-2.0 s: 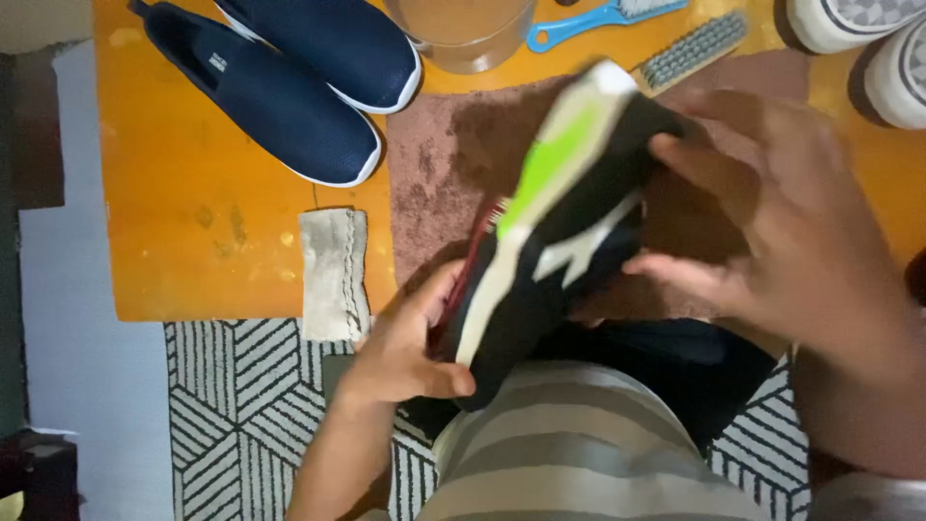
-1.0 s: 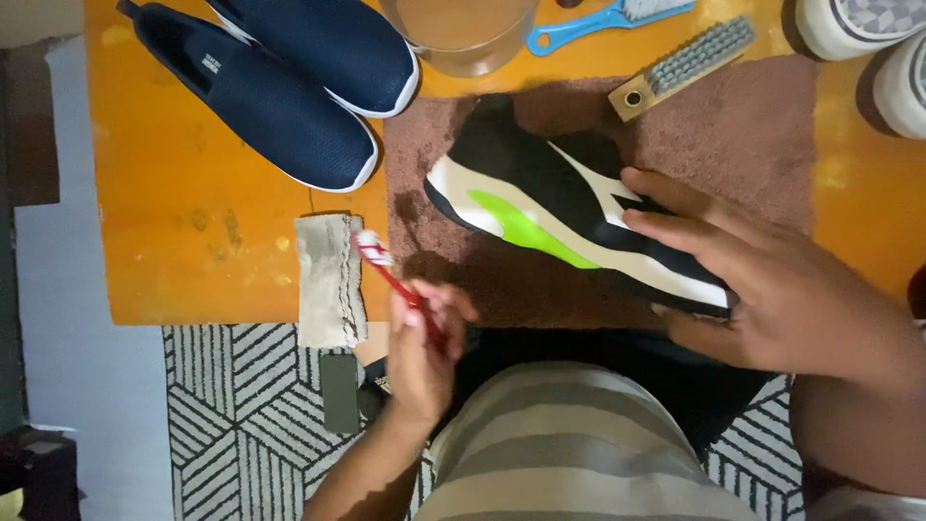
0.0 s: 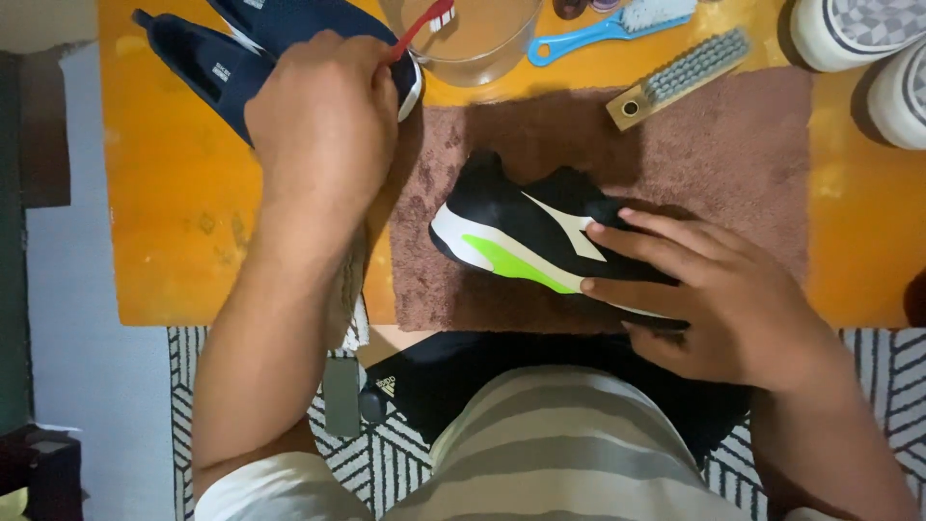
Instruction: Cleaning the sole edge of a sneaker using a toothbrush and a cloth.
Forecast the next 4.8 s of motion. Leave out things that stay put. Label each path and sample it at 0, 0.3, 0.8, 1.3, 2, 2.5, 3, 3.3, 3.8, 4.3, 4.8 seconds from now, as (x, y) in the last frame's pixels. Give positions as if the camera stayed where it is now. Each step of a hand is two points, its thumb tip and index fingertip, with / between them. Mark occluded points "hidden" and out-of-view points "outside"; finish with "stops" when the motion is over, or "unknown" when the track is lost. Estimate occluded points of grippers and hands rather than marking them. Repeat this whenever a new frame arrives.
red toothbrush: (394, 54) (403, 30) (408, 29) (394, 38) (353, 229) (374, 281) (386, 277) (386, 274) stops
left hand: (368, 59)/(386, 63) (373, 42)/(385, 37) (371, 51)/(385, 36) (376, 40)/(373, 45) (340, 255)/(369, 239) (358, 310)/(360, 264) (379, 297)/(384, 262) stops
right hand: (633, 330)/(594, 244) (629, 329)/(586, 295) (629, 331)/(586, 298) (630, 337)/(586, 301) (592, 343)/(578, 300) (554, 290)/(541, 250) (541, 294)/(530, 261) stops

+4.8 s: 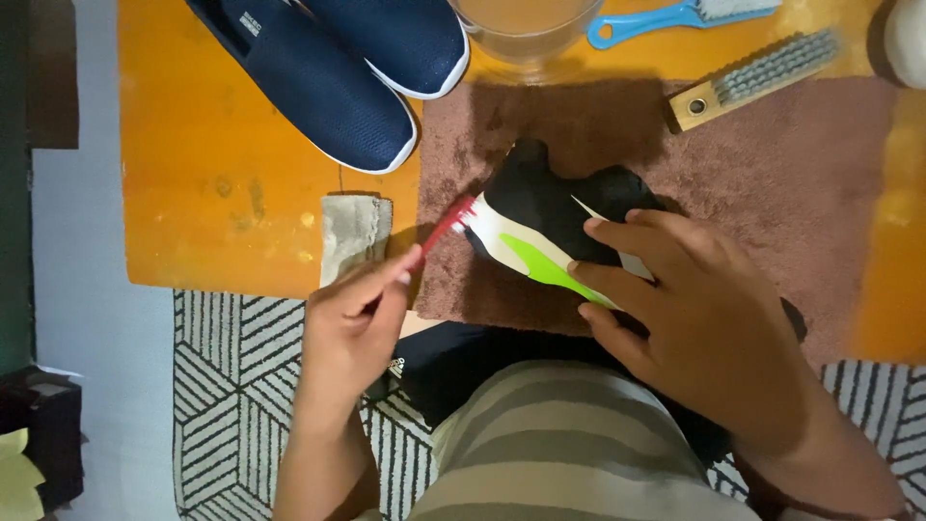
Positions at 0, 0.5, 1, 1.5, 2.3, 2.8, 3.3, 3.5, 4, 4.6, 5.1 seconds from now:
left hand: (407, 290)/(415, 252) (406, 299)/(417, 263) (398, 284)/(419, 248) (400, 287)/(419, 249) (398, 290)/(420, 251) (401, 284)/(420, 248) (401, 286)/(412, 250) (401, 291)/(415, 259) (401, 298)/(413, 267) stops
right hand: (586, 302)/(578, 273) (586, 311)/(580, 275) (761, 450)/(786, 478) (720, 346)/(752, 319) (645, 456)/(631, 418) (626, 279)/(621, 229) (603, 305)/(595, 251) stops

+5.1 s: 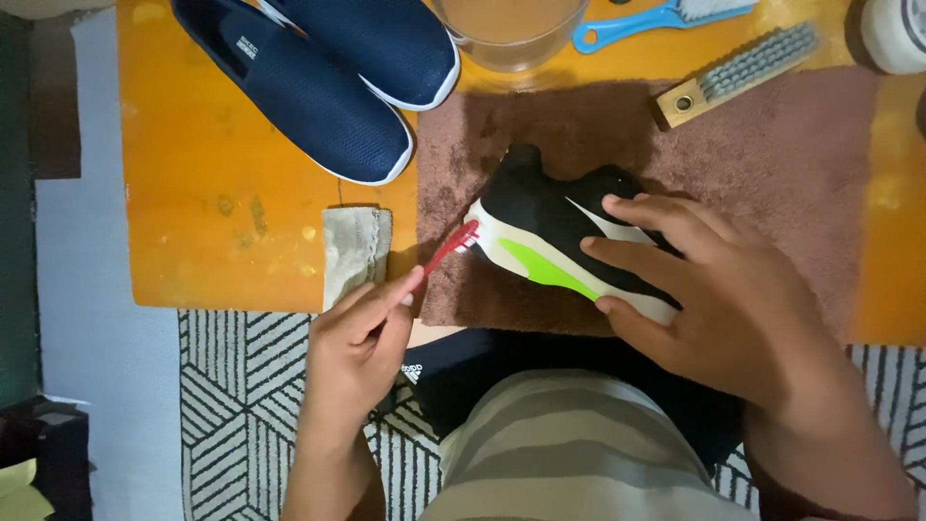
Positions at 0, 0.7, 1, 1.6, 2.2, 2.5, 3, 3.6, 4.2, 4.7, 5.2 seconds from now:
red toothbrush: (420, 276) (422, 278) (425, 283) (441, 291) (442, 294) (436, 284) (427, 269) (452, 285) (441, 275) (455, 296) (458, 298)
left hand: (407, 309)/(416, 273) (411, 312)/(420, 277) (415, 320)/(422, 281) (423, 328)/(432, 294) (423, 329)/(434, 297) (417, 317)/(430, 285) (414, 309)/(419, 271) (426, 315)/(439, 288) (421, 305)/(431, 280) (426, 317)/(439, 302) (429, 317)/(443, 304)

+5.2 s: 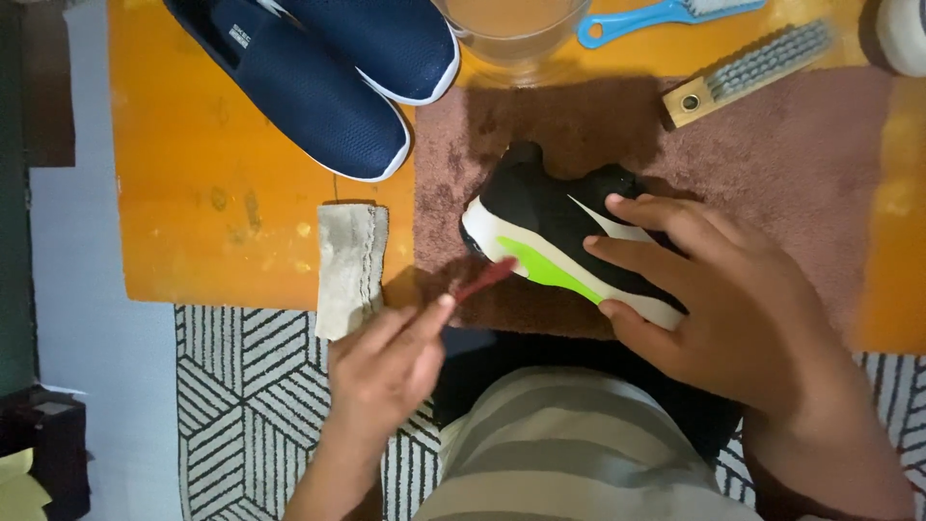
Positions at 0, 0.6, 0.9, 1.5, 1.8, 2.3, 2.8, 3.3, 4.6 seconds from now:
red toothbrush: (453, 300) (454, 301) (448, 297) (447, 298) (445, 298) (430, 289) (458, 306) (426, 283) (418, 277)
left hand: (424, 318)/(437, 307) (427, 321)/(442, 309) (419, 317)/(431, 306) (425, 317)/(435, 306) (416, 314)/(431, 305) (411, 308)/(418, 299) (430, 325)/(447, 311) (404, 305)/(415, 290) (412, 301)/(414, 275)

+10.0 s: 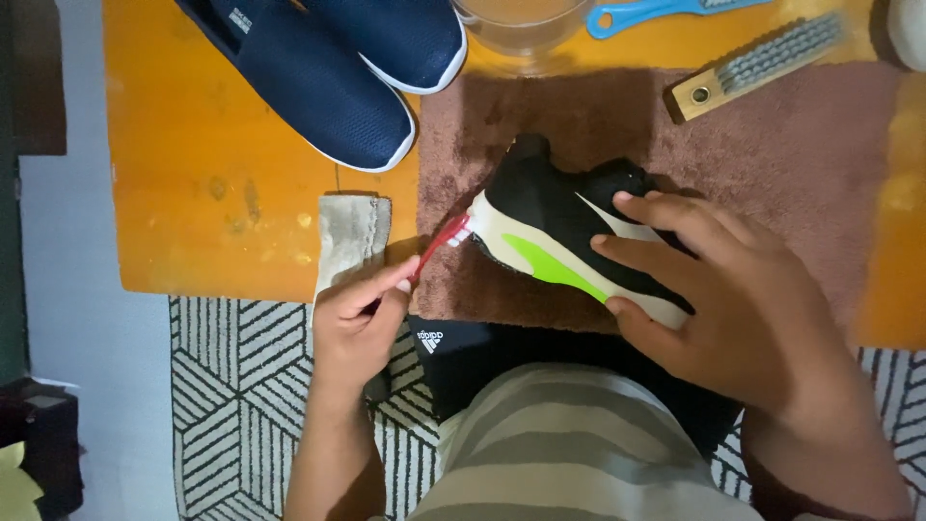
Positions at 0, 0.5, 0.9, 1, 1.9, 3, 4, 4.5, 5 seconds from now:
red toothbrush: (414, 271) (417, 265) (421, 266) (417, 264) (433, 276) (421, 258) (418, 254) (429, 264) (462, 284)
left hand: (405, 289)/(412, 260) (406, 286)/(413, 259) (413, 296)/(420, 269) (408, 288)/(413, 260) (415, 309)/(426, 285) (409, 286)/(418, 257) (406, 280)/(415, 253) (410, 292)/(422, 265) (441, 305)/(454, 288)

